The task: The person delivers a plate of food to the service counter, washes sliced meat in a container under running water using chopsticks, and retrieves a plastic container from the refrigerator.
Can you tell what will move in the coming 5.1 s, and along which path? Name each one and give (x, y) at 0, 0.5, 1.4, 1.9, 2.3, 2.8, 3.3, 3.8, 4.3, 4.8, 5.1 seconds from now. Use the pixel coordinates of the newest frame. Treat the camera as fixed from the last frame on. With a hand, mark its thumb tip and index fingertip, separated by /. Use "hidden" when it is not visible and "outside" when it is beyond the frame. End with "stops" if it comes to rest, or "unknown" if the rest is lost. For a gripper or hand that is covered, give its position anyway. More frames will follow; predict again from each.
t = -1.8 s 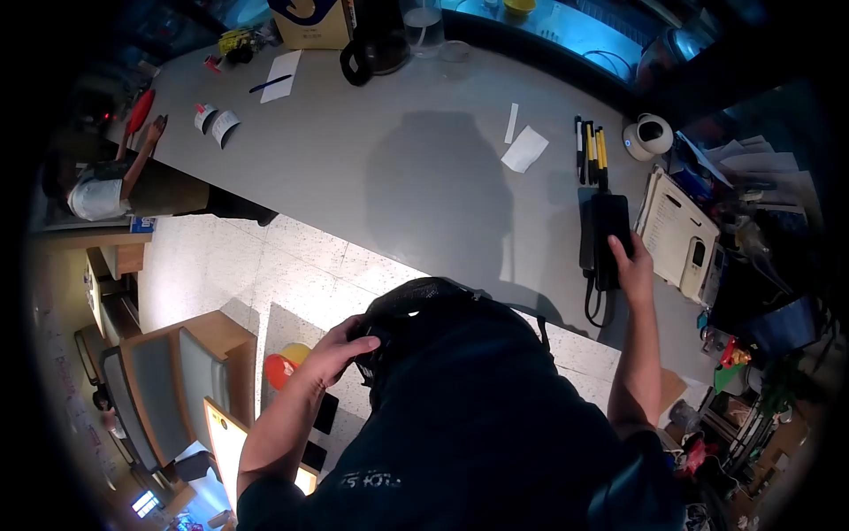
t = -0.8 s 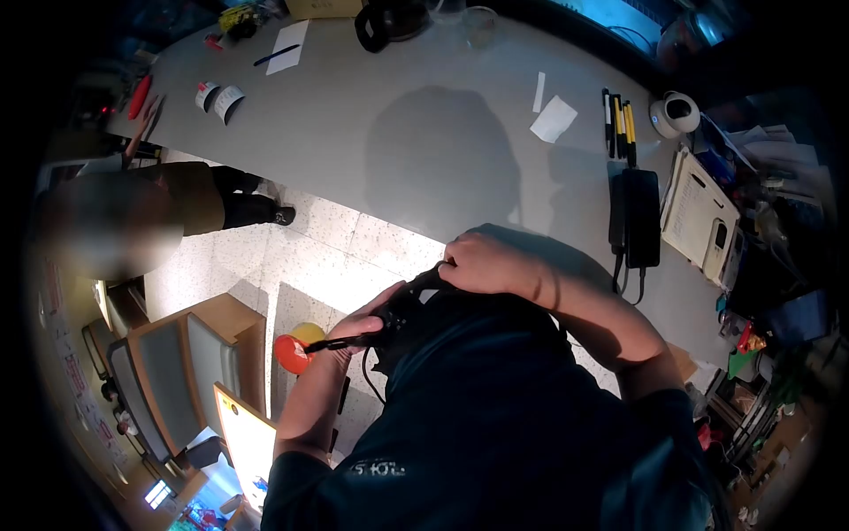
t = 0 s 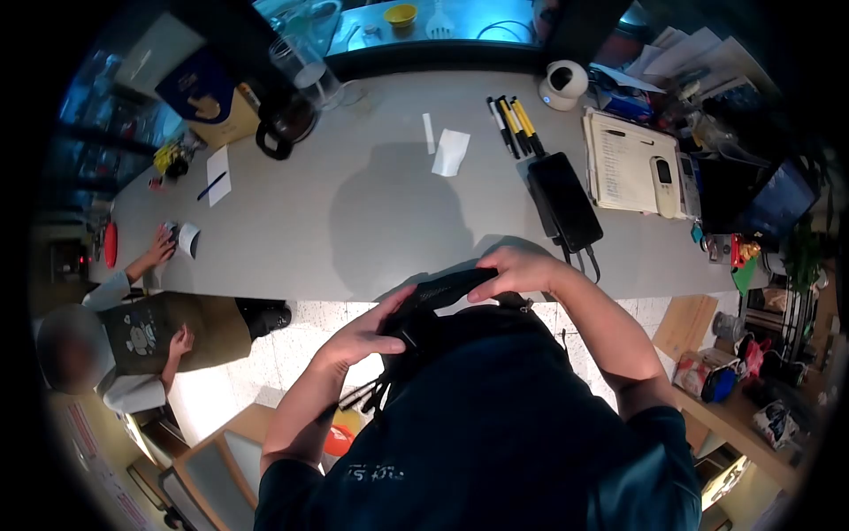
black smartphone: (565, 200) (565, 200) (565, 200) (565, 200) (565, 200) (565, 200) (565, 200) (565, 200) (560, 191) (602, 191) (610, 216)
left hand: (406, 352)/(416, 287) (409, 305)/(421, 246) (420, 294)/(398, 263) (392, 326)/(385, 314) (394, 355)/(396, 353) (383, 362)/(385, 368) (398, 308)/(402, 320) (393, 314)/(397, 324) (462, 268)/(472, 256) (433, 304)/(438, 289) (485, 227)/(518, 197)
right hand: (475, 303)/(477, 284) (445, 286)/(427, 251) (458, 274)/(433, 259) (469, 272)/(464, 264) (537, 293)/(532, 286) (530, 286)/(530, 281) (461, 270)/(453, 272) (417, 314)/(407, 305) (551, 229)/(594, 173) (589, 212)/(616, 190) (589, 241)/(626, 211)

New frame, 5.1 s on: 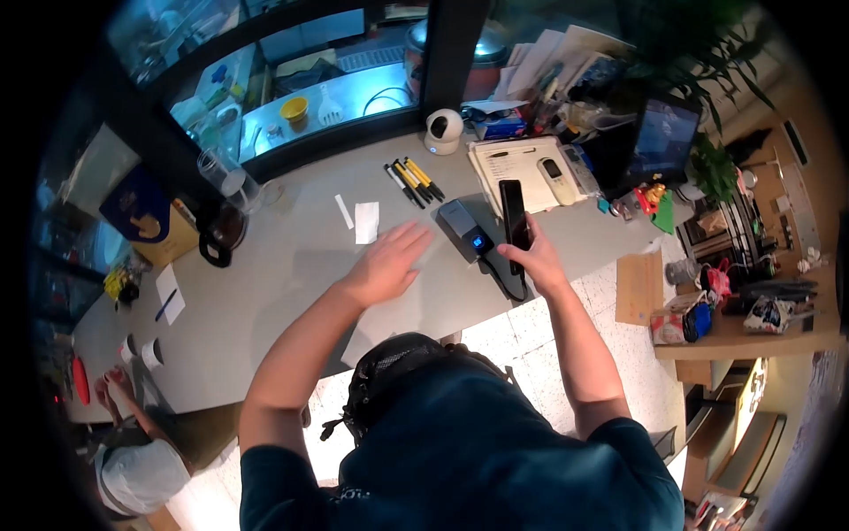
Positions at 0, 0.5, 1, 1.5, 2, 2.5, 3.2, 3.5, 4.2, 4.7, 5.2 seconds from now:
black smartphone: (515, 223) (518, 262) (639, 307) (689, 370) (721, 344) (746, 326) (750, 251) (750, 218) (733, 157) (708, 123) (672, 75)
gray power bank with cable: (464, 231) (482, 254) (597, 334) (687, 387) (721, 341) (746, 318) (750, 248) (747, 215) (731, 156) (707, 123) (669, 74)
gray door with metal handle: hidden hidden hidden hidden (725, 126) (725, 126) (725, 126) (725, 126) (707, 96) (691, 79) (666, 40)
left hand: (413, 270)/(430, 236) (466, 264)/(475, 245) (577, 343)/(592, 321) (687, 383)/(692, 372) (728, 337)/(729, 335) (749, 295)/(748, 296) (728, 249)/(720, 245) (714, 199)/(706, 202) (688, 121)/(685, 120) (664, 93)/(661, 91) (640, 59)/(637, 58)
right hand: (502, 248)/(525, 213) (519, 303)/(537, 253) (639, 348)/(641, 304) (691, 395)/(686, 372) (726, 346)/(719, 340) (750, 327)/(747, 325) (755, 253)/(750, 249) (754, 217)/(748, 215) (737, 156)/(731, 155) (713, 122)/(706, 121) (675, 73)/(668, 73)

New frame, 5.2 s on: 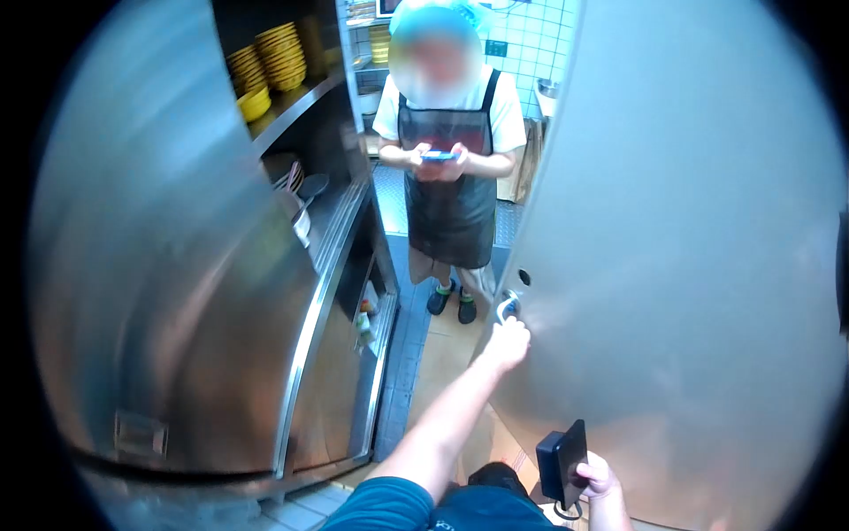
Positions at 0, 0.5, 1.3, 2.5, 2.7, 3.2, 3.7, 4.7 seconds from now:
black smartphone: (573, 463) (609, 280) (595, 136) (493, 85) (454, 76) (369, 77) (313, 83) (212, 118)
gray power bank with cable: (550, 463) (589, 286) (586, 144) (502, 93) hidden hidden hidden hidden
gray door with metal handle: (670, 265) (688, 225) (678, 174) hidden hidden hidden hidden hidden
left hand: (527, 347)/(521, 341) (587, 271)/(582, 267) (609, 218)/(613, 219) (496, 86)/(497, 89) (458, 79)/(458, 80) (371, 76)/(370, 81) (315, 84)/(314, 87) (213, 116)/(212, 120)
right hand: (579, 467)/(560, 451) (615, 285)/(596, 283) (599, 138)/(594, 142) (495, 85)/(495, 89) (458, 73)/(456, 77) (406, 78)/(403, 79) (323, 87)/(319, 94) (216, 116)/(215, 123)

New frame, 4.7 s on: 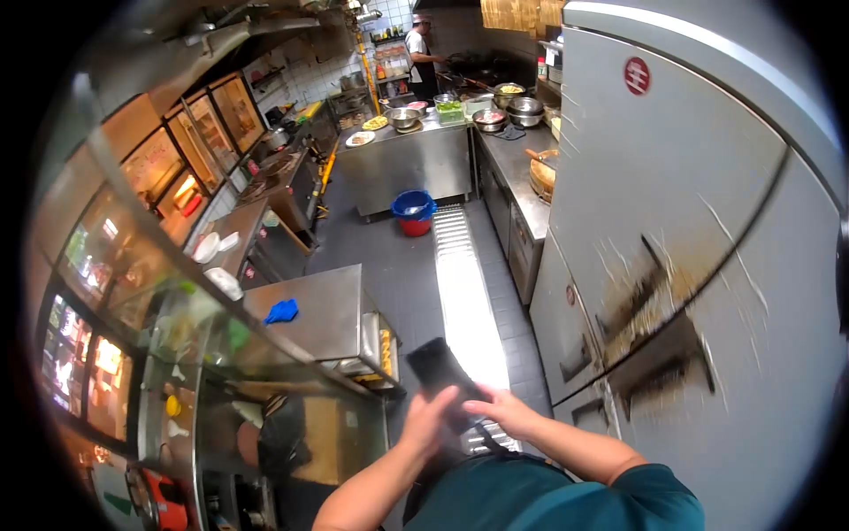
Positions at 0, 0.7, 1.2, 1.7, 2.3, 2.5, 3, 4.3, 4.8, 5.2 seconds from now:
black smartphone: (447, 382) (451, 142) (529, 103) (571, 86) stops
left hand: (454, 391)/(450, 380) (428, 152)/(430, 159) unknown
right hand: (466, 406)/(461, 387) (453, 151)/(454, 155) unknown

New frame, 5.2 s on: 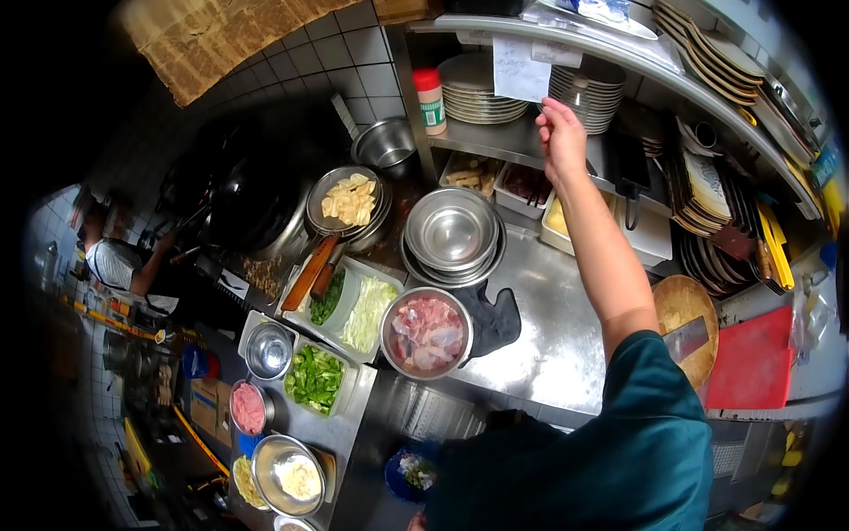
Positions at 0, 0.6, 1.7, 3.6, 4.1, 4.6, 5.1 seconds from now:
plate of stir-fried vegetables: (247, 482) (247, 482) (252, 485) (318, 486) (380, 436) (427, 391) (472, 374)
pair of black chopsticks: hidden hidden hidden (585, 157) (605, 173) (622, 336) (633, 327)
left hand: (420, 511)/(425, 512) (419, 521)/(424, 519) (257, 509)/(256, 504) outside (364, 491)/(355, 473) (401, 444)/(392, 425) (435, 420)/(428, 405)
right hand: (545, 109)/(541, 100) (525, 126)/(516, 115) outside (588, 183)/(585, 171) (601, 209)/(601, 202) (623, 329)/(623, 325) (640, 327)/(637, 323)

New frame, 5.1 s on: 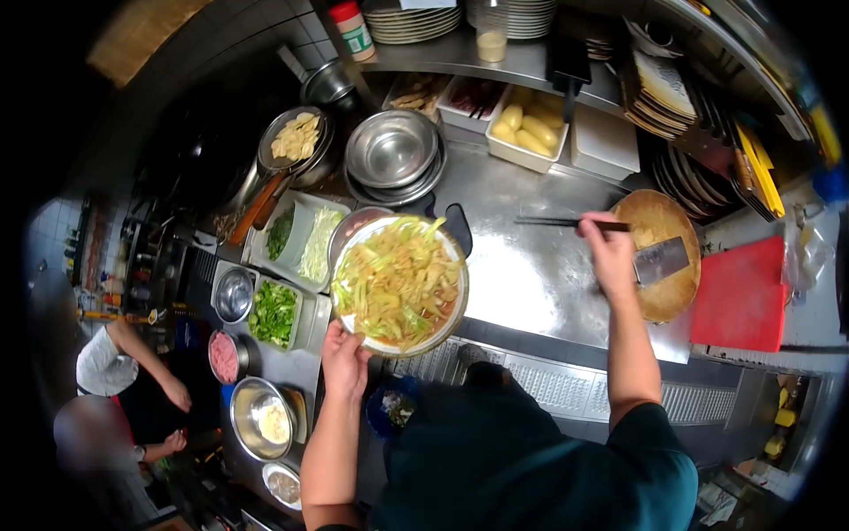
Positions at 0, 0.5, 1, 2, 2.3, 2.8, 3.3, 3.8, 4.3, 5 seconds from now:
plate of stir-fried vegetables: (399, 284) (420, 279) (402, 283) (391, 301) (385, 305) (372, 316) (354, 376) (330, 437) (337, 428) (377, 504)
pair of black chopsticks: (572, 223) (510, 231) (469, 247) (438, 200) (420, 252) (497, 167) (483, 108) (473, 74) hidden hidden
left hand: (360, 334)/(352, 317) (377, 324)/(371, 308) (366, 328)/(359, 313) (360, 348)/(352, 329) (356, 352)/(348, 335) (345, 363)/(336, 345) (341, 429)/(328, 412) (349, 478)/(333, 471) (372, 457)/(360, 458) (408, 503)/(406, 512)
right hand: (584, 226)/(582, 222) (514, 243)/(508, 233) (484, 254)/(475, 243) (466, 190)/(458, 181) (444, 228)/(436, 221) (522, 200)/(516, 188) (513, 79)/(515, 78) (465, 114)/(444, 94) (358, 215)/(331, 218) (281, 385)/(270, 395)

